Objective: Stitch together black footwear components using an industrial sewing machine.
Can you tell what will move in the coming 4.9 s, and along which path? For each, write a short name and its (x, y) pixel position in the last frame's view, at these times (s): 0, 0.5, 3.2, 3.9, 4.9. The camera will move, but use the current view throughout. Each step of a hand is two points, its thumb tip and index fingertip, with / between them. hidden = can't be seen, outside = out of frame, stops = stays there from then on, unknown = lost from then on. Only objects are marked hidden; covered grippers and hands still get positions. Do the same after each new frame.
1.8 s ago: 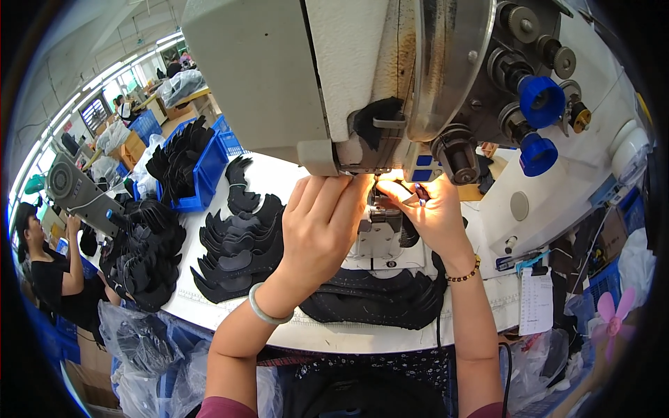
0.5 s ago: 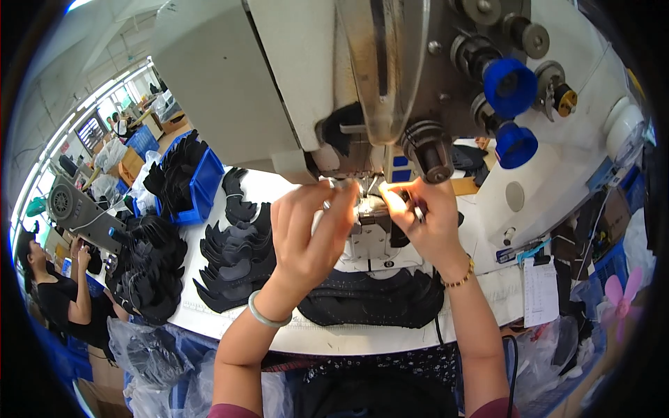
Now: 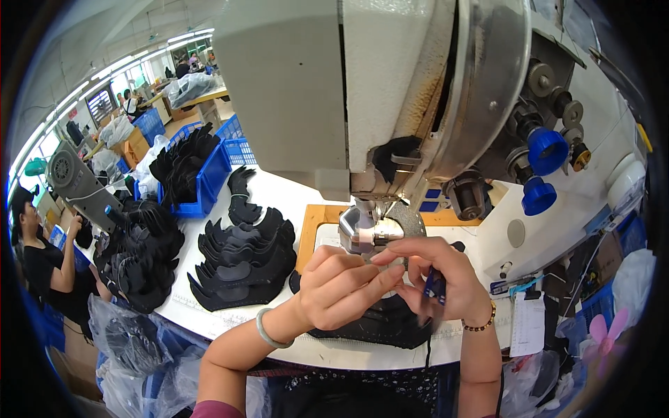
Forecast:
blue-handled thread snips: (432, 284) (439, 239) (437, 228) (433, 227) (407, 285)
curved black shoe panel with pad: (408, 217) (410, 233) (411, 234) (406, 234) (407, 222)
left hand: (386, 278)/(397, 264) (362, 245)/(359, 240) (343, 252)/(340, 249) stops
right hand: (405, 290)/(391, 260) (418, 225)/(420, 218) (418, 214)/(415, 210) (407, 213)/(407, 208) (410, 262)/(375, 268)

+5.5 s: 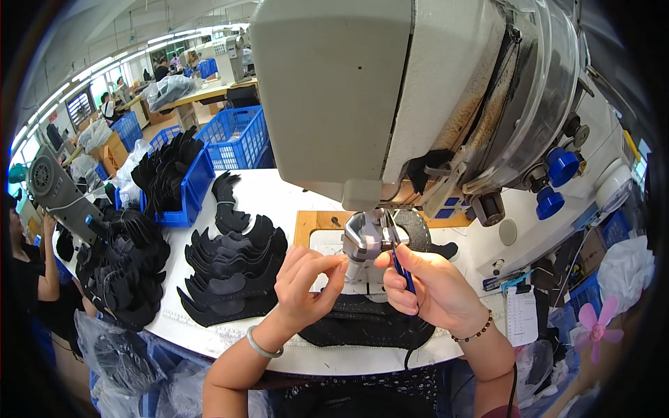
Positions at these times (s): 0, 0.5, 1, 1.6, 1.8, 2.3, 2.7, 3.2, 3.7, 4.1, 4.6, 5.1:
blue-handled thread snips: (399, 261) (381, 330) (440, 283) (398, 270) (418, 277) stops
curved black shoe panel with pad: (414, 227) (414, 227) (414, 227) (414, 227) (414, 227) (396, 226) stops
left hand: (338, 262)/(338, 261) (339, 254)/(350, 260) (363, 264)/(356, 272) (380, 285)/(384, 287) (359, 272)/(366, 281) (357, 216)/(365, 217) (358, 223)/(364, 222) (359, 223)/(368, 220) (357, 219)/(365, 223) (358, 219)/(366, 221) stops
right hand: (405, 245)/(378, 264) (373, 333)/(361, 339) (417, 308)/(431, 269) (411, 282)/(412, 260) (406, 288)/(419, 258) (409, 266)/(406, 229) (402, 274)/(407, 232) (406, 268)/(408, 229) (404, 270)/(409, 231) (403, 271)/(409, 235) (408, 267)/(409, 230) (406, 273)/(409, 233)

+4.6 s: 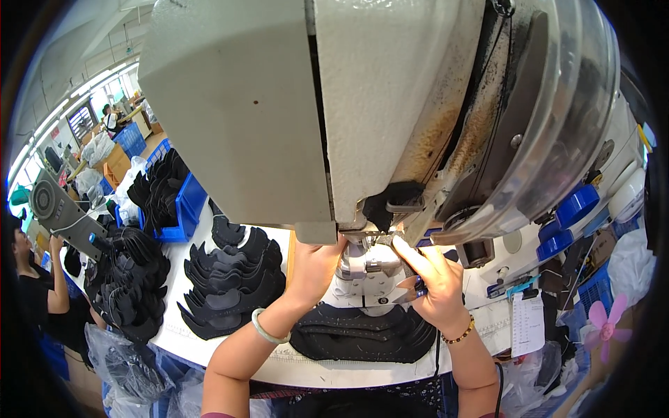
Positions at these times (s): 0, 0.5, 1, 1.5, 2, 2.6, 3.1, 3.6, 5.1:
blue-handled thread snips: (416, 289) (414, 292) (415, 292) (415, 293) (413, 293) (448, 306) (352, 309) (340, 312) (349, 309)
curved black shoe panel with pad: (384, 240) (382, 241) (382, 242) (382, 242) (382, 241) (246, 226) (250, 285) (268, 296) (269, 308)
left hand: (346, 233)/(354, 231) (345, 234)/(354, 231) (343, 231)/(351, 235) (346, 235)/(354, 234) (345, 227)/(353, 239) (248, 227)/(268, 244) (270, 288)/(290, 305) (291, 302)/(309, 306) (295, 311)/(311, 303)
right hand: (401, 281)/(400, 245) (400, 287)/(400, 248) (396, 284)/(400, 246) (398, 286)/(400, 248) (398, 290)/(400, 250) (423, 285)/(430, 274) (334, 325)/(346, 295) (329, 323)/(337, 298) (338, 318)/(346, 296)

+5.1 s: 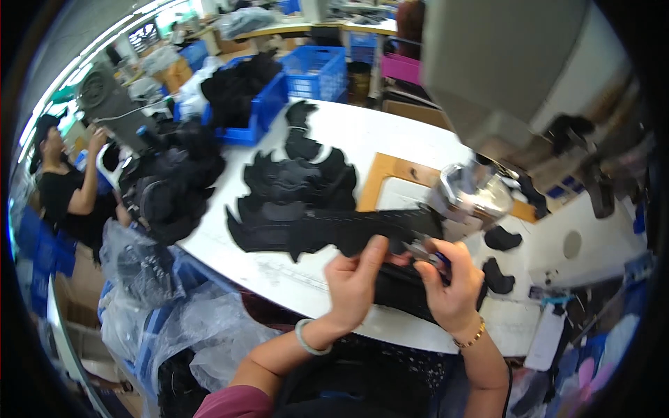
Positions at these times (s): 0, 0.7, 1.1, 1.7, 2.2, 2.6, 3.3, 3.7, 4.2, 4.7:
blue-handled thread snips: (434, 257) (440, 297) (454, 294) (442, 274) (431, 280) (446, 276) (439, 276) (439, 300) (427, 304) (432, 318)
curved black shoe panel with pad: (361, 230) (381, 237) (379, 285) (374, 240) (379, 240) (381, 239) (382, 241) (397, 245) (392, 289) (313, 241)
left hand: (381, 242)/(399, 239) (400, 251)/(410, 257) (414, 299)/(402, 256) (380, 262)/(392, 257) (377, 249)/(392, 268) (377, 252)/(392, 271) (378, 254)/(397, 273) (391, 256)/(402, 272) (384, 290)/(384, 243) (302, 250)/(312, 261)
right hand: (418, 263)/(436, 242) (461, 268)/(454, 253) (454, 274)/(449, 262) (425, 286)/(421, 277) (414, 294)/(428, 267) (424, 286)/(440, 267) (416, 288)/(431, 267) (418, 308)/(428, 276) (411, 297)/(411, 285) (428, 304)/(424, 294)

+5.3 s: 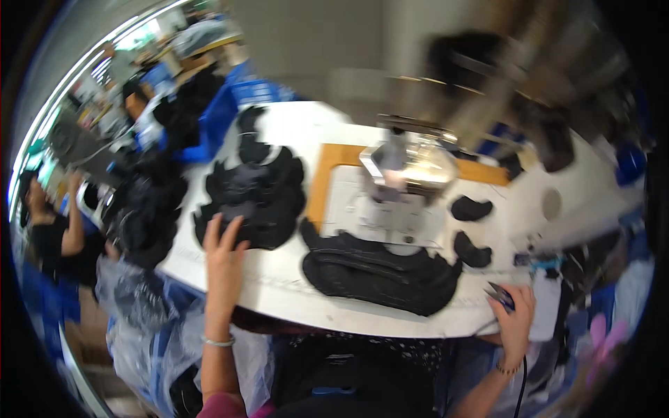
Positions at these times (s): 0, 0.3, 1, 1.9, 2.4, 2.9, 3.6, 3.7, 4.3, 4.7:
curved black shoe panel: (374, 256) (374, 256) (379, 254) (413, 226) (403, 206) stops
small black kidney-shaped pad: (470, 252) (470, 252) (478, 242) (433, 218) (419, 190) (416, 188) stops
left hand: (243, 246)/(237, 218) (285, 256)/(287, 233) (365, 267)/(376, 235) (401, 233)/(403, 197) (394, 215)/(391, 178) (393, 210)/(389, 167) (387, 214)/(391, 169) (385, 213)/(389, 170) (395, 198)/(389, 175) (381, 206)/(402, 181)
right hand: (494, 305)/(506, 290) (494, 288)/(504, 272) (484, 247)/(488, 244) (418, 248)/(434, 220) (440, 217)/(423, 201) (439, 219)/(415, 201) (437, 218)/(415, 202) (433, 217)/(414, 202) (429, 217)/(414, 202) (433, 212)/(421, 203)

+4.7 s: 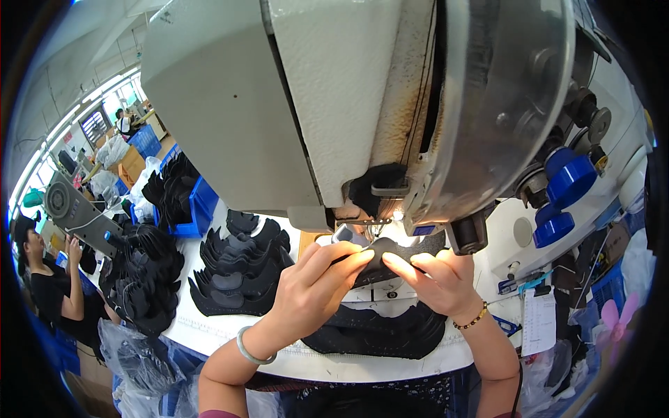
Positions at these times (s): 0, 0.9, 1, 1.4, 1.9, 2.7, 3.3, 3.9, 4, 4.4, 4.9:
curved black shoe panel: (383, 263) (373, 269) (374, 268) (372, 263) (374, 262) (382, 254) (410, 241) (381, 260) (379, 259) (380, 256) (380, 252)
small black kidney-shaped pad: (385, 251) (375, 256) (376, 255) (369, 254) (372, 252) (382, 246) (381, 248) (380, 251) (379, 250) (380, 247) (382, 243)
left hand: (355, 274)/(367, 253) (339, 282)/(358, 261) (347, 279)/(361, 258) (356, 269)/(355, 250) (356, 270)/(360, 248) (360, 267)/(363, 245) (375, 264)/(374, 242) (358, 270)/(363, 254) (356, 271)/(362, 255) (359, 266)/(360, 250) (339, 280)/(352, 244)
right hand: (405, 269)/(390, 265) (400, 275)/(389, 266) (400, 275)/(389, 263) (396, 265)/(380, 248) (393, 266)/(381, 250) (396, 263)/(389, 247) (422, 252)/(416, 238) (397, 265)/(392, 255) (396, 266)/(391, 255) (399, 264)/(394, 251) (374, 283)/(370, 283)

